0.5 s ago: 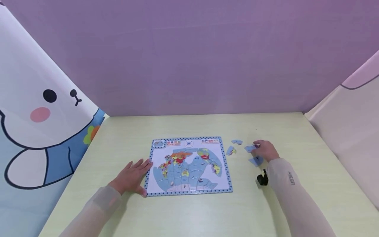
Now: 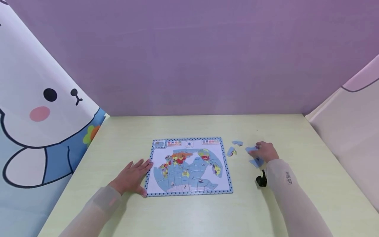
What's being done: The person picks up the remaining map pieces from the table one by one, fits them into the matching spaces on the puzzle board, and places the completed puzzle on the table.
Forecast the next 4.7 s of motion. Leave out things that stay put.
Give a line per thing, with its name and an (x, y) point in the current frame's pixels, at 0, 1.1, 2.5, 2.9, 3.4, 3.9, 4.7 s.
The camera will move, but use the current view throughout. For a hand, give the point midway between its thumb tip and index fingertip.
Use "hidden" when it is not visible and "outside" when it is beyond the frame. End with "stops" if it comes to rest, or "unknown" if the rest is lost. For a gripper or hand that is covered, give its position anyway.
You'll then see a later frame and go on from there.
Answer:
light blue ocean puzzle piece: (251, 149) (251, 150) (250, 153) (249, 153) (246, 153) (241, 153) (227, 151)
right hand: (252, 149) (254, 155) (255, 153) (254, 152) (251, 151) (245, 151) (232, 148)

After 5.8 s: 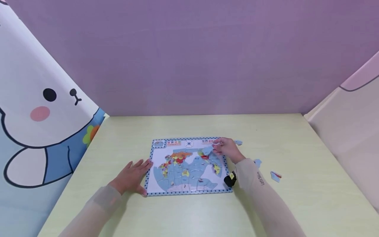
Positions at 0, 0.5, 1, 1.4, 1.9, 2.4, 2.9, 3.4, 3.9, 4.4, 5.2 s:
light blue ocean puzzle piece: (208, 151) (199, 152) (192, 156) (191, 156) (191, 158) stops
right hand: (213, 146) (202, 147) (196, 150) (194, 150) (193, 151) stops

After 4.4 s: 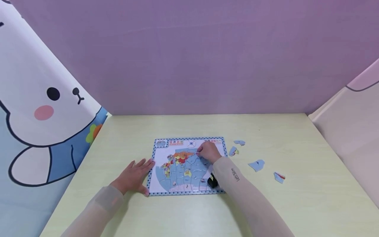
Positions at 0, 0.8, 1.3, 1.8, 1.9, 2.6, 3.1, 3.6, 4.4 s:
right hand: (196, 154) (195, 154) (197, 155) (205, 154) (208, 154) (229, 151) stops

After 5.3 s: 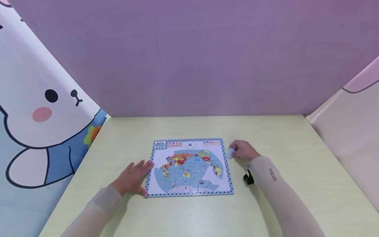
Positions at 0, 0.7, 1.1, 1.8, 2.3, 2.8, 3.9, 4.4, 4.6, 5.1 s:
blue puzzle piece with yellow patch: (231, 153) (233, 154) (233, 154) (230, 151) (219, 150) (205, 151) (188, 153) (179, 152) (176, 152) (166, 156)
right hand: (229, 152) (233, 151) (235, 150) (231, 147) (220, 147) (206, 147) (188, 151) (180, 149) (177, 149) (166, 154)

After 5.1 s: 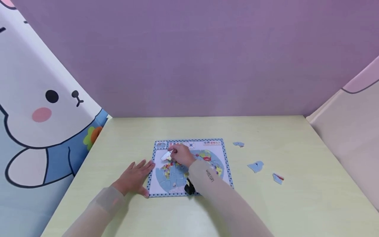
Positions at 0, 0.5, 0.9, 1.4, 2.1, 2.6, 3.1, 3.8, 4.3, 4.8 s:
blue puzzle piece with yellow patch: (167, 156) (163, 160) stops
right hand: (168, 154) (164, 157) (163, 158) (162, 160) (161, 160) (161, 160) (161, 161) (171, 157) (181, 151) (190, 148)

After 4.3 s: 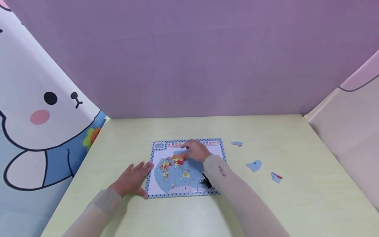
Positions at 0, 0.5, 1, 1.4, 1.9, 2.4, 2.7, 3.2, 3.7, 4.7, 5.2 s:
right hand: (180, 152) (188, 148) (194, 145) (199, 144) (208, 142) (219, 143) (225, 143) (234, 142) (241, 141) (238, 144) (238, 145)

